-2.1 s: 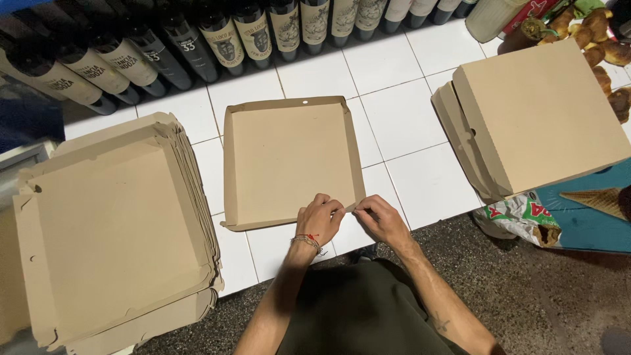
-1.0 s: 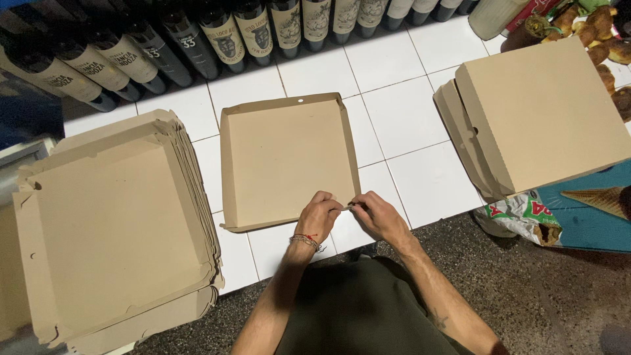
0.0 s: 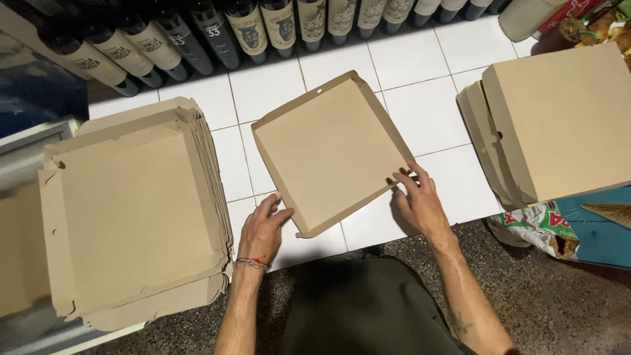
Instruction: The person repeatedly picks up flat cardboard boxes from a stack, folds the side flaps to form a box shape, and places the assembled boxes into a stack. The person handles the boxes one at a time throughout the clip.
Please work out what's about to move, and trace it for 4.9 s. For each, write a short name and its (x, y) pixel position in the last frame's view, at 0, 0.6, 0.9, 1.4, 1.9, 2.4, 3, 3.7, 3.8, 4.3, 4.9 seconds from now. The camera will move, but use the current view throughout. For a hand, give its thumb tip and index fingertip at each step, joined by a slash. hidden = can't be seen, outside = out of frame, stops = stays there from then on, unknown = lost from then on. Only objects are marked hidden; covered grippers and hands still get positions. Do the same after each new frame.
brown cardboard pizza box base: (332, 153) (337, 142) (332, 139) (332, 139) (335, 138) (355, 148) (366, 149) stops
left hand: (281, 219)/(293, 212) (311, 214)/(309, 211) (323, 217)/(318, 214) (328, 217)/(324, 214) (320, 218)/(321, 215) (279, 198)/(274, 188) (225, 234)/(211, 230) (212, 276)/(207, 267) (209, 278)/(203, 270) (207, 276)/(195, 262) (198, 264)/(197, 263)
right hand: (399, 193)/(392, 175) (323, 240)/(329, 233) (337, 229)/(342, 227) (338, 224)/(340, 221) (336, 226)/(340, 220) (342, 217)/(344, 213) (294, 242)/(289, 227) (215, 269)/(212, 259) (205, 274)/(200, 263) (208, 260)/(203, 249) (200, 239)/(215, 220)

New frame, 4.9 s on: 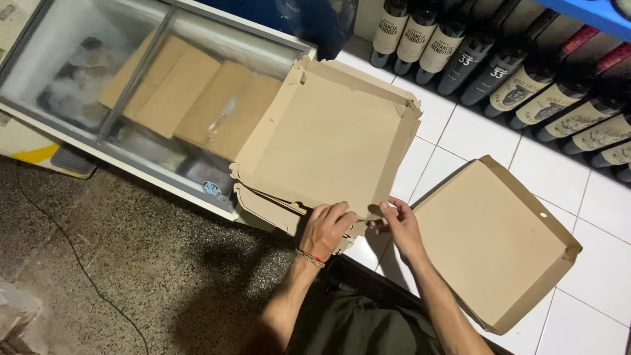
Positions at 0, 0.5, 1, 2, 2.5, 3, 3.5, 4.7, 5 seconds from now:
brown cardboard pizza box lid: (325, 146) (361, 180) (474, 225) (537, 255) (522, 251) (537, 253) (556, 246) (553, 241) (556, 241)
left hand: (353, 220)/(352, 219) (386, 247)/(379, 240) (408, 221)/(408, 209) (452, 265)/(440, 264) (420, 258)/(437, 259) (448, 264)/(446, 259) (474, 262)/(472, 258) (474, 273)/(465, 266) (472, 272)/(464, 266)
right hand: (380, 206)/(388, 201) (412, 223)/(415, 214) (514, 286)/(523, 285) (591, 324)/(596, 314) (577, 309)/(582, 301) (479, 300)/(474, 288) (481, 299)/(485, 287) (504, 297)/(499, 283) (504, 296)/(499, 286)

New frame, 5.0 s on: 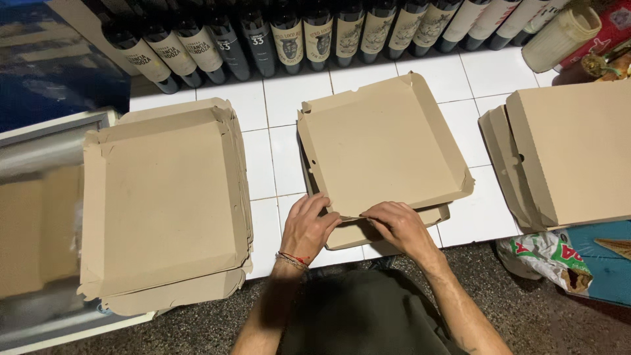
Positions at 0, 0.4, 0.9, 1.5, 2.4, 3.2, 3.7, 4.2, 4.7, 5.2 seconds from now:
brown cardboard pizza box lid: (383, 150) (384, 150) (388, 152) (382, 156) (360, 157) (347, 151) (342, 152) (342, 151) (342, 151) (337, 151)
left hand: (340, 222)/(334, 220) (339, 222)/(333, 220) (342, 226)/(337, 222) (344, 232)/(338, 216) (363, 235)/(365, 223) (367, 221)/(369, 219) (374, 233)/(369, 228) (371, 235)/(369, 234) (376, 226)/(366, 229) (374, 228)/(362, 230)
right hand: (371, 223)/(364, 218) (370, 222)/(363, 216) (366, 224)/(360, 218) (360, 228)/(353, 223) (435, 224)/(414, 208) (409, 213)/(402, 206) (387, 221)/(387, 215) (384, 210)/(385, 211) (386, 209)/(380, 200) (395, 209)/(382, 198)

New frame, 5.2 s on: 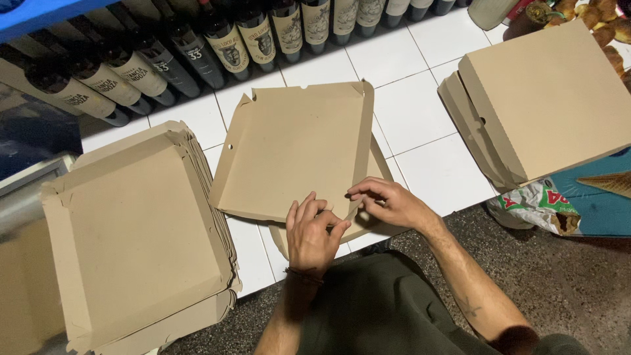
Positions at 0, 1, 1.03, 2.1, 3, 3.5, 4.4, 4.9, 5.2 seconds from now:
brown cardboard pizza box lid: (296, 154) (299, 156) (298, 158) (308, 153) (336, 181) (330, 181) stops
left hand: (348, 224)/(337, 228) (349, 229)/(333, 229) (349, 230)/(333, 228) (246, 201)/(242, 195) (279, 224)/(275, 226) (264, 161)/(252, 153) (261, 146)/(260, 144) (263, 146)/(261, 145) (265, 146)/(267, 144)
right hand: (365, 201)/(350, 192) (361, 204)/(352, 200) (362, 203)/(352, 200) (371, 188)/(371, 176) (405, 182)/(409, 181) (358, 155)/(360, 148) (278, 132)/(258, 131) (261, 118)/(259, 117) (262, 115)/(261, 114)

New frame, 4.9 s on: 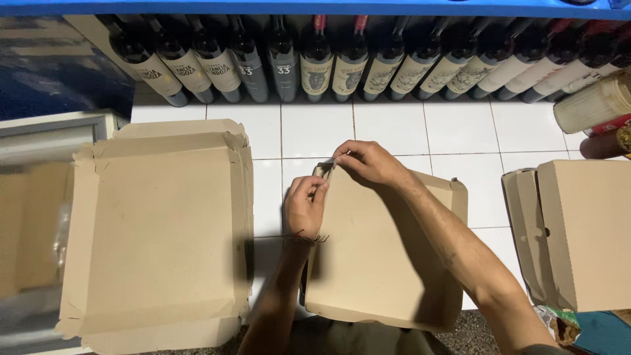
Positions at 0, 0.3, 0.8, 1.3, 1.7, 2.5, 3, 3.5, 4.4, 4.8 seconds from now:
left hand: (325, 185)/(324, 183) (329, 187)/(332, 185) (330, 187)/(334, 186) (337, 188)/(338, 187) (323, 182)/(321, 176) (317, 188)/(315, 181) (314, 198)/(311, 181) (376, 183)/(379, 166) (396, 184)/(403, 182) (396, 184)/(403, 182)
right hand: (336, 159)/(334, 157) (339, 157)/(337, 155) (337, 172)/(336, 170) (340, 180)/(337, 173) (342, 180)/(333, 166) (391, 171)/(390, 157) (436, 195)/(446, 187) (450, 185)/(448, 171) (455, 179)/(450, 174) (452, 178)/(449, 173)

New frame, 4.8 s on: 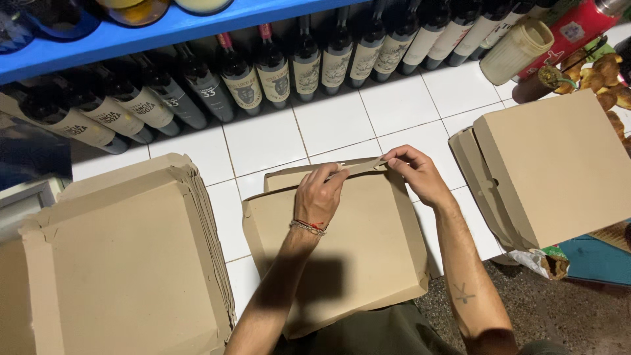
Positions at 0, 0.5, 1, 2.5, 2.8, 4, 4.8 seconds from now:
brown cardboard pizza box lid: (336, 248) (334, 248) (327, 241) (357, 223) (346, 231) (357, 239) (355, 231)
left hand: (340, 178)/(346, 174) (344, 178)/(350, 174) (326, 166)/(328, 159) (258, 241)/(260, 222) (276, 240)/(263, 227) (297, 252)/(279, 239) (294, 257)/(282, 252)
right hand: (389, 159)/(385, 154) (384, 166)/(384, 158) (382, 198)/(382, 183) (455, 230)/(441, 216) (418, 235)/(424, 225) (418, 231)/(423, 233) (418, 226)/(418, 225)

